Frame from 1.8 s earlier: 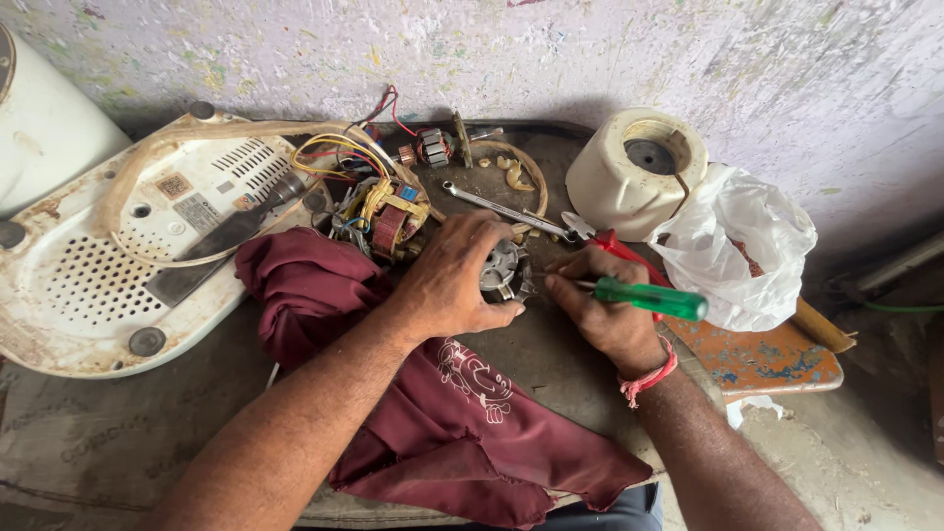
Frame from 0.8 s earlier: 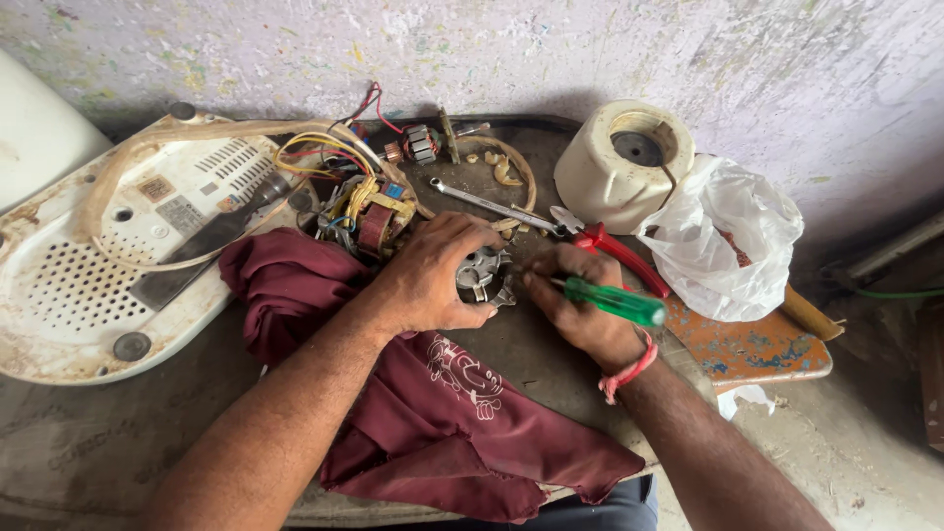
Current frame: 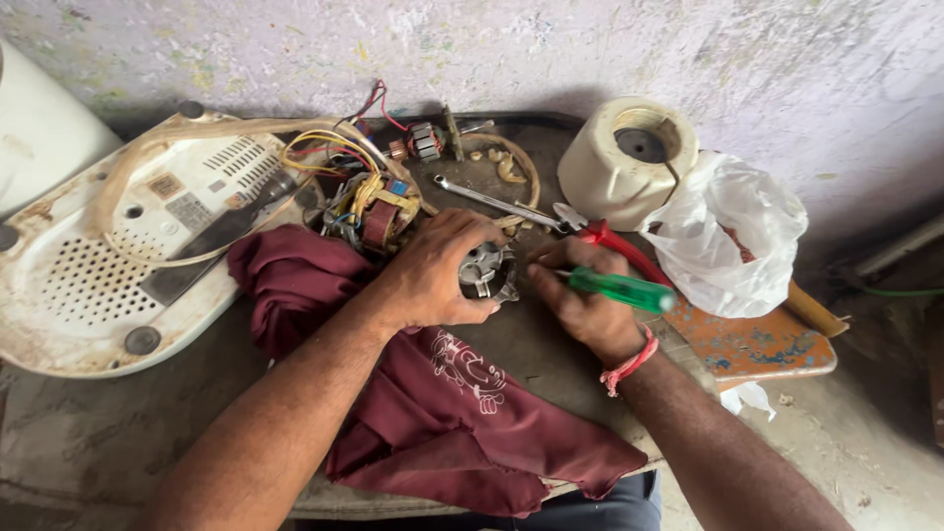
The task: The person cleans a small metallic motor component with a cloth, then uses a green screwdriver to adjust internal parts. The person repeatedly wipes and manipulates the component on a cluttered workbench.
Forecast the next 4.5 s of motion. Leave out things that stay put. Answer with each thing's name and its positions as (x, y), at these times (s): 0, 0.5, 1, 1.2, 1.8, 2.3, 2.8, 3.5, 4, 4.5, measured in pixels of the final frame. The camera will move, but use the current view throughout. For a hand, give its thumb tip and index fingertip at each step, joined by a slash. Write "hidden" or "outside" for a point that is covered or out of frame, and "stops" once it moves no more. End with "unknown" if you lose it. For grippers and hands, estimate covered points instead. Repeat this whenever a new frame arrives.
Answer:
green-handled screwdriver: (599, 285) (590, 278) (602, 265) (621, 263) (614, 269) (610, 273) (603, 264) (605, 249) (599, 259) (642, 262)
left hand: (487, 306)/(495, 244) (488, 303)/(496, 245) (496, 312)/(497, 226) (495, 309)/(498, 229) (492, 307)/(497, 228) (494, 308)/(495, 230) (493, 308)/(495, 232) (494, 304)/(497, 226) (494, 304)/(497, 224) (501, 294)/(476, 209)
right hand: (528, 271)/(534, 265) (528, 278)/(535, 268) (527, 262)/(538, 255) (539, 266)/(545, 261) (539, 264)/(546, 256) (533, 268)/(542, 262) (528, 273)/(533, 265) (532, 260)/(539, 252) (526, 269)/(533, 262) (559, 255)/(563, 245)

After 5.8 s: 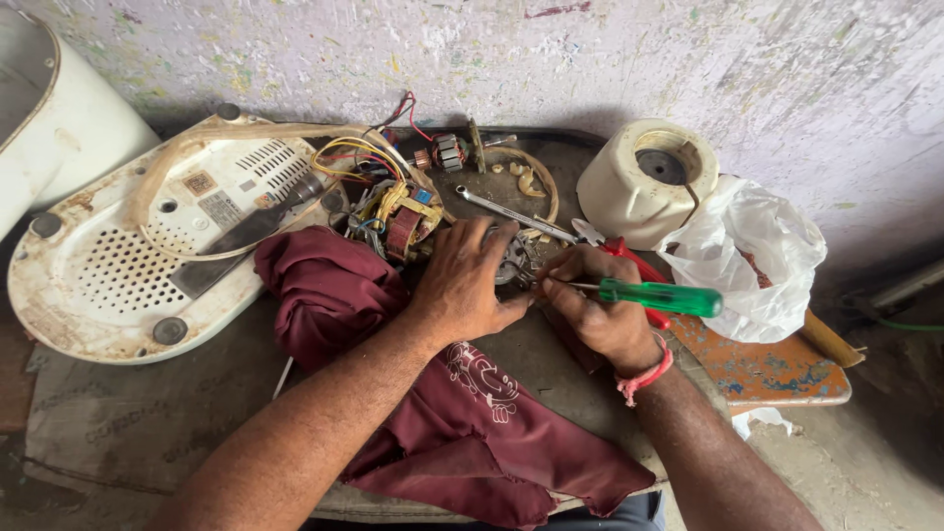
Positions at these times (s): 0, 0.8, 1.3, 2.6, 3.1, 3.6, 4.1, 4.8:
green-handled screwdriver: (631, 292) (626, 301) (601, 291) (597, 320) (609, 320) (607, 333) (603, 305) (601, 288)
left hand: (522, 303)/(511, 222) (514, 268)/(515, 221) (510, 266)/(510, 221) (526, 264)/(500, 219) (527, 264)/(501, 218) (526, 265)/(498, 220) stops
right hand: (546, 287)/(554, 285) (558, 296)/(558, 293) (555, 295)/(557, 294) (547, 292)/(555, 281) (553, 294)/(557, 279) (556, 292)/(558, 279) (555, 281)/(558, 266) (555, 281)/(557, 266)

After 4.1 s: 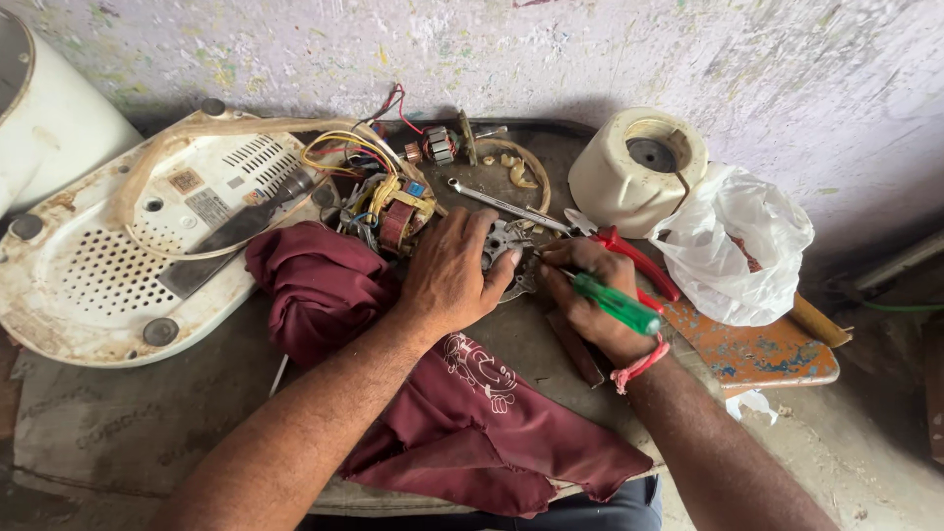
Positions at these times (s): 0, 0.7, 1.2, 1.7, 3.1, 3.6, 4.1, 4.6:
green-handled screwdriver: (597, 294) (595, 278) (607, 278) (625, 301) (576, 214) stops
left hand: (512, 255)/(492, 213) (513, 254)/(495, 213) (515, 253)/(495, 212) (519, 253)/(497, 206) (515, 296)/(506, 214) stops
right hand: (549, 271)/(552, 256) (550, 272)/(551, 257) (551, 275)/(551, 257) (558, 278)/(566, 271) (530, 248)/(540, 246) (531, 245)/(539, 247) (526, 252)/(534, 249) (521, 257)/(530, 257)

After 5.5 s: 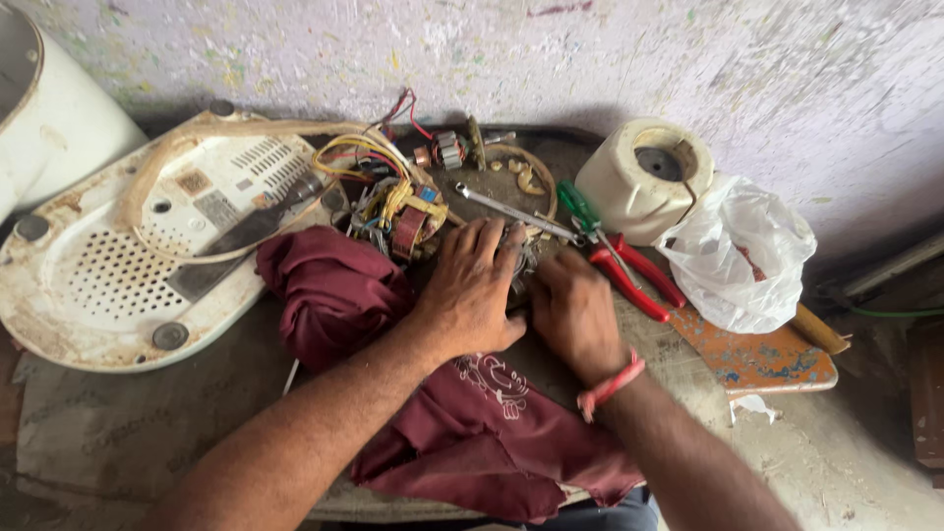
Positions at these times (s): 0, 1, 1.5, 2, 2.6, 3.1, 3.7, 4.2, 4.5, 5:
right hand: (533, 270)/(537, 264) (531, 268)/(537, 266) (537, 272)/(541, 267) (533, 270)/(538, 265) (530, 270)/(534, 265) (538, 251)/(547, 242) (574, 242)/(575, 229) (531, 254)/(538, 252) stops

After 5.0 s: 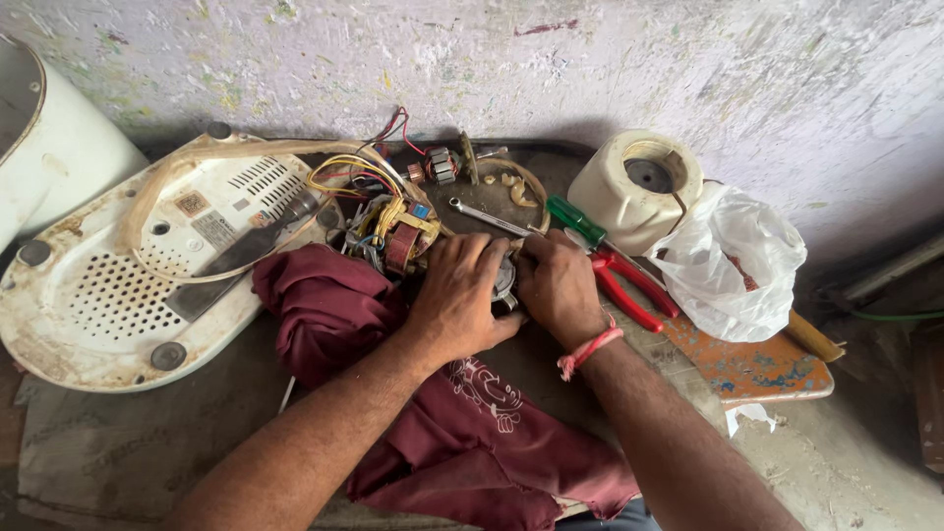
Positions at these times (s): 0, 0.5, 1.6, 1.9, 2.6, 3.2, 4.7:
round metal motor end bracket: (501, 279) (505, 275) (502, 288) (502, 288) (505, 270) (512, 263) (512, 272)
maroon cloth with white print: (444, 412) (444, 412) (445, 402) (497, 400) (483, 402) (486, 411) (484, 411)
left hand: (516, 316)/(507, 240) (512, 318)/(502, 238) (372, 290)/(361, 279) (483, 402)/(478, 392) (511, 264)/(496, 221) stops
right hand: (525, 267)/(528, 260) (519, 263)/(522, 258) (505, 375)/(522, 356) (494, 444)/(498, 419) (589, 259)/(600, 249) (529, 295)/(520, 267) (556, 342)/(540, 323)

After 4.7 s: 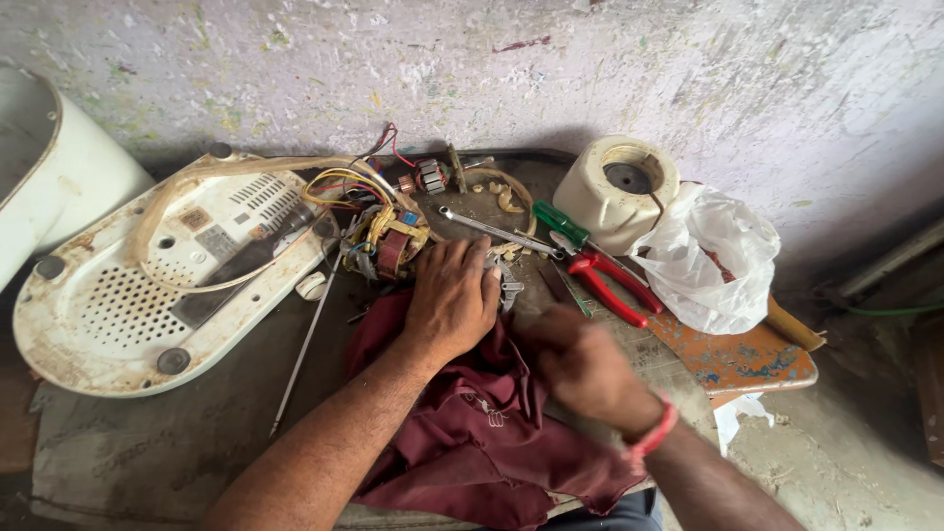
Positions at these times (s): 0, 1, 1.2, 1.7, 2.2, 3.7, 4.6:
left hand: (495, 273)/(482, 236) (490, 274)/(479, 238) (505, 273)/(468, 228) (499, 304)/(515, 240) (484, 301)/(517, 242) (482, 298)/(513, 240) (478, 389)/(458, 371)
right hand: (542, 346)/(526, 329) (512, 321)/(510, 303) (561, 354)/(540, 330) (600, 340)/(589, 326) (510, 296)/(517, 273) (515, 301)/(524, 292) (621, 264)/(618, 256)

